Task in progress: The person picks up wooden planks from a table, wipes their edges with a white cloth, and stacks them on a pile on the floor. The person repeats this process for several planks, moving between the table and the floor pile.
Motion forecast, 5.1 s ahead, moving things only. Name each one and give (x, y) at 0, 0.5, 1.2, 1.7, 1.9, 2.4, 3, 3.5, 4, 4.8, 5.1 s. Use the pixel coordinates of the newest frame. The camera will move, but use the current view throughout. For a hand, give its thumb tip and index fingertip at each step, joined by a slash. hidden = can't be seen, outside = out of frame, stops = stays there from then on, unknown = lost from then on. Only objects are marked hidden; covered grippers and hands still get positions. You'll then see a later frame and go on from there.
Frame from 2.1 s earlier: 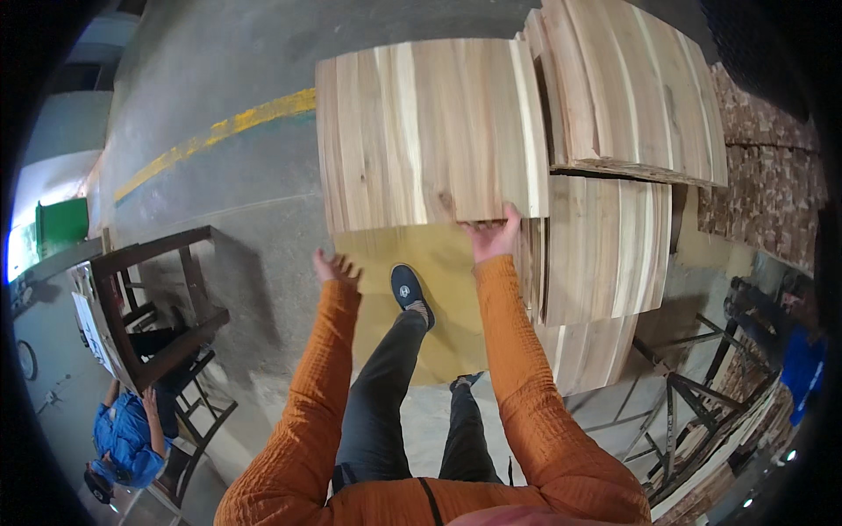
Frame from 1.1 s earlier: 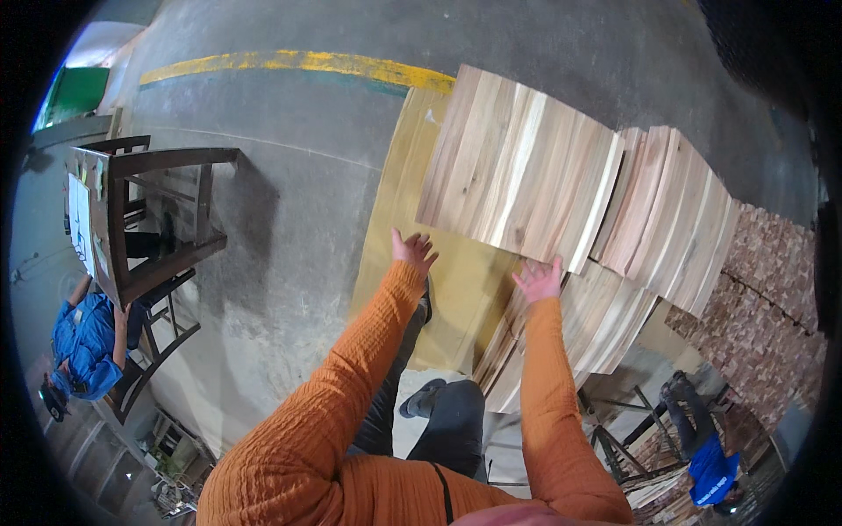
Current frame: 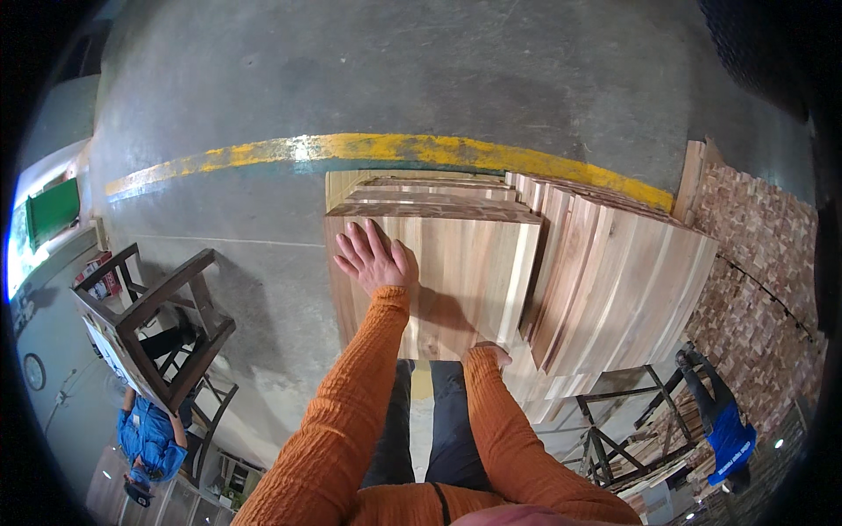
striped wooden panel with a pale edge stripe: (434, 283) (435, 279) (438, 255) (432, 258) (431, 250) (429, 243) (449, 308) stops
right hand: (472, 367)/(484, 365) (514, 344)/(506, 324) (496, 326)/(485, 315) (490, 321)/(483, 316) (486, 315)/(482, 311) (476, 322)/(481, 318) (482, 422)/(482, 423) (470, 470)/(473, 469) (455, 484)/(453, 483) (416, 479)/(414, 477) (464, 500)/(462, 497)

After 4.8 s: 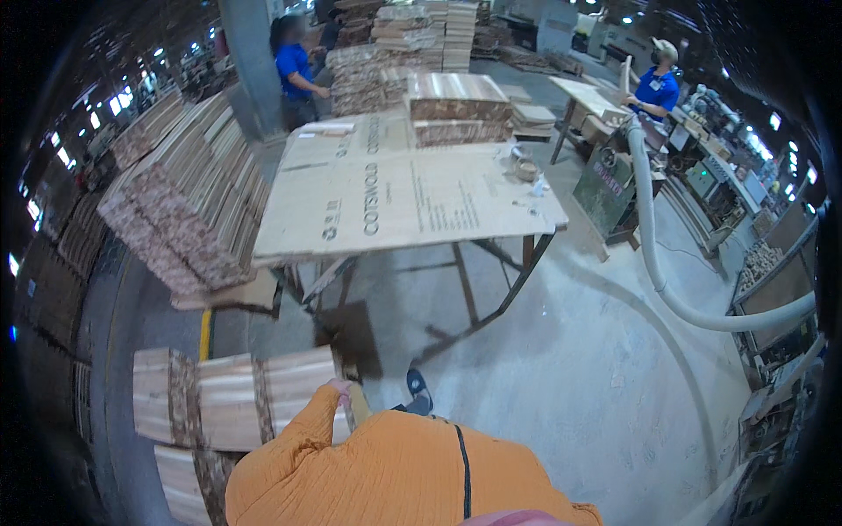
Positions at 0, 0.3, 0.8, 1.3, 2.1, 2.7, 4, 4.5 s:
thick wooden panel with chalk-circled knots: (455, 95) (455, 95) (455, 95) (457, 91) (438, 111) (428, 175) (419, 103) (466, 86)
left hand: (356, 382)/(352, 390) (425, 248)/(429, 252) (395, 145)/(405, 157) (402, 98)/(397, 114) (418, 146)/(410, 159) (348, 218)/(358, 218) (335, 143)/(317, 121) (418, 132)/(366, 117)
right hand: (507, 463)/(509, 466) (518, 376)/(518, 380) (492, 237)/(490, 236) (476, 164)/(475, 163) (458, 133)/(472, 140) (490, 189)/(481, 188) (521, 178)/(509, 180) (548, 156)/(541, 156)

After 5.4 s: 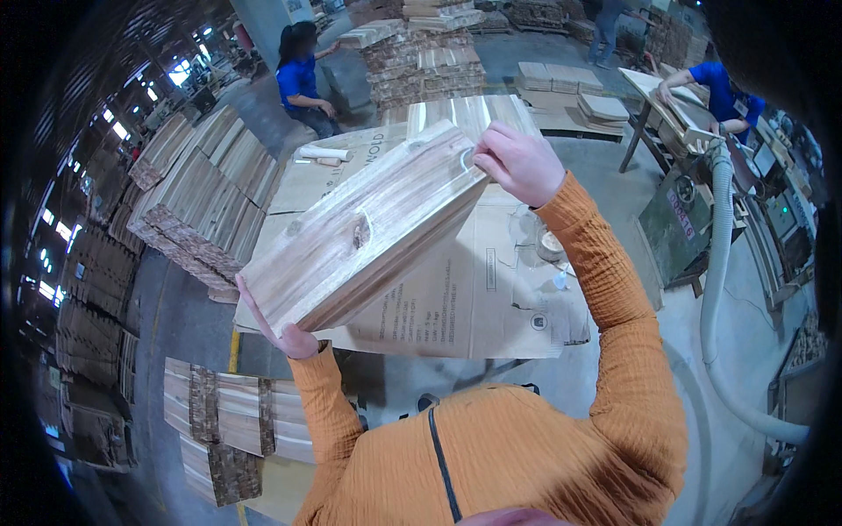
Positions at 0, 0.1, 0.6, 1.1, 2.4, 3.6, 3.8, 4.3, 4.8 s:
thick wooden panel with chalk-circled knots: (372, 239) (372, 238) (377, 239) (376, 234) (355, 225) (348, 228) (350, 234) (342, 241) (342, 239)
left hand: (283, 327)/(243, 275) (281, 326)/(239, 278) (281, 329)/(240, 279) (265, 315)/(237, 266) (250, 295)/(230, 252) (255, 286)/(234, 246) stops
right hand: (481, 159)/(488, 156) (478, 158)/(485, 156) (489, 147)/(488, 155) (570, 211)/(573, 211) (557, 218)/(562, 213) (445, 134)/(450, 134) (406, 138)/(409, 132) (336, 200)/(334, 194) (338, 190)/(333, 180)

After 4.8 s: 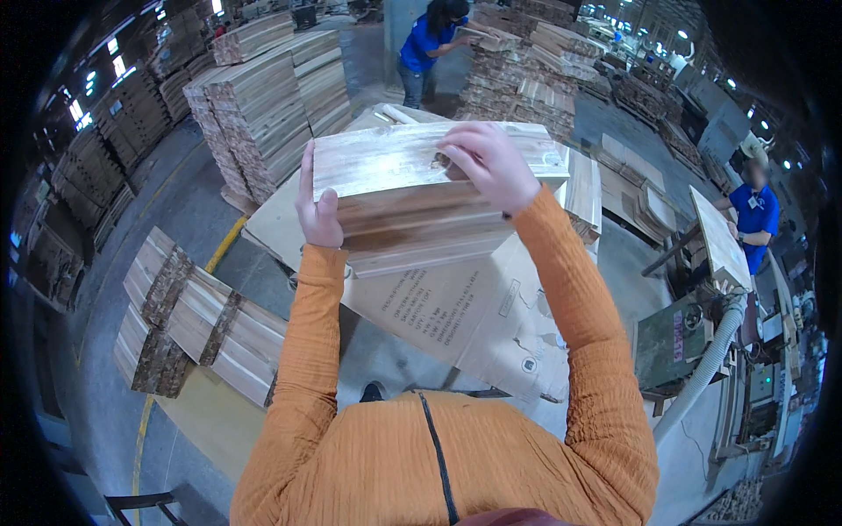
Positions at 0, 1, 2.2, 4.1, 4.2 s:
thick wooden panel with chalk-circled knots: (428, 197) (426, 194) (439, 194) (449, 195) (449, 194)
left hand: (327, 187)/(316, 142) (318, 190)/(309, 145) (308, 191)/(305, 152) (328, 183)/(320, 140) (331, 181)/(325, 139)
right hand: (450, 154)/(447, 143) (518, 171)/(510, 161) (545, 170)/(553, 169) (643, 200)/(640, 213) (656, 220)/(652, 234)

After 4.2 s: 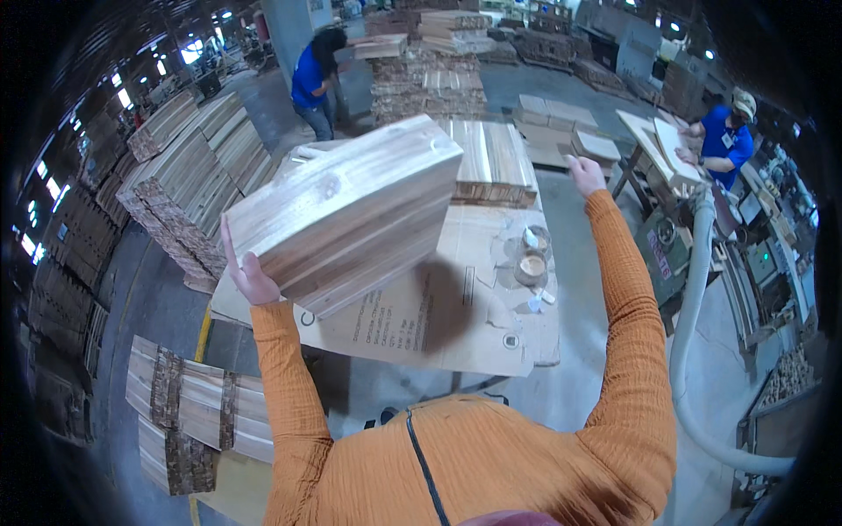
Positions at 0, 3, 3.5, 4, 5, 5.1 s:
thick wooden panel with chalk-circled knots: (349, 217) hidden hidden (331, 218) stops
right hand: (567, 152)/(569, 166) (464, 149)/(434, 137) (460, 151)/(422, 139) (462, 152)/(430, 133) (527, 300)/(535, 291) (517, 304)/(527, 295)

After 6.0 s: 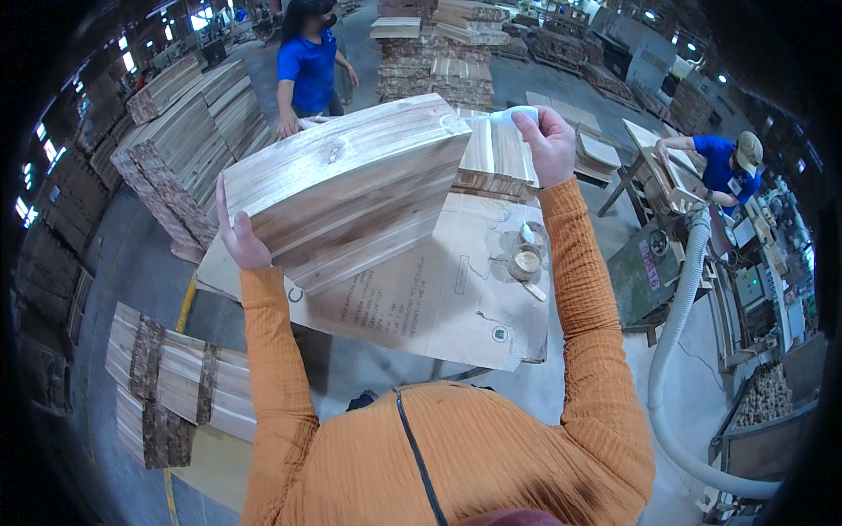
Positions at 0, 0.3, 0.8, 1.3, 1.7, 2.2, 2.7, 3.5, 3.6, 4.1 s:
thick wooden panel with chalk-circled knots: (349, 195) (350, 195) (350, 195) (349, 195) (351, 195) (350, 197) (353, 198) (334, 207) stops
small white glue bottle: (516, 117) (509, 111) (508, 112) (508, 110) (508, 111) (511, 114) (515, 115) (388, 123) (388, 126) (383, 129)
right hand: (516, 116)/(516, 116) (511, 108)/(512, 113) (508, 105)/(512, 111) (508, 104)/(511, 110) (508, 104)/(511, 110) (509, 108)/(515, 116) (514, 109)/(519, 116) (397, 104)/(403, 116) (400, 104)/(408, 118) (394, 108)/(401, 121)

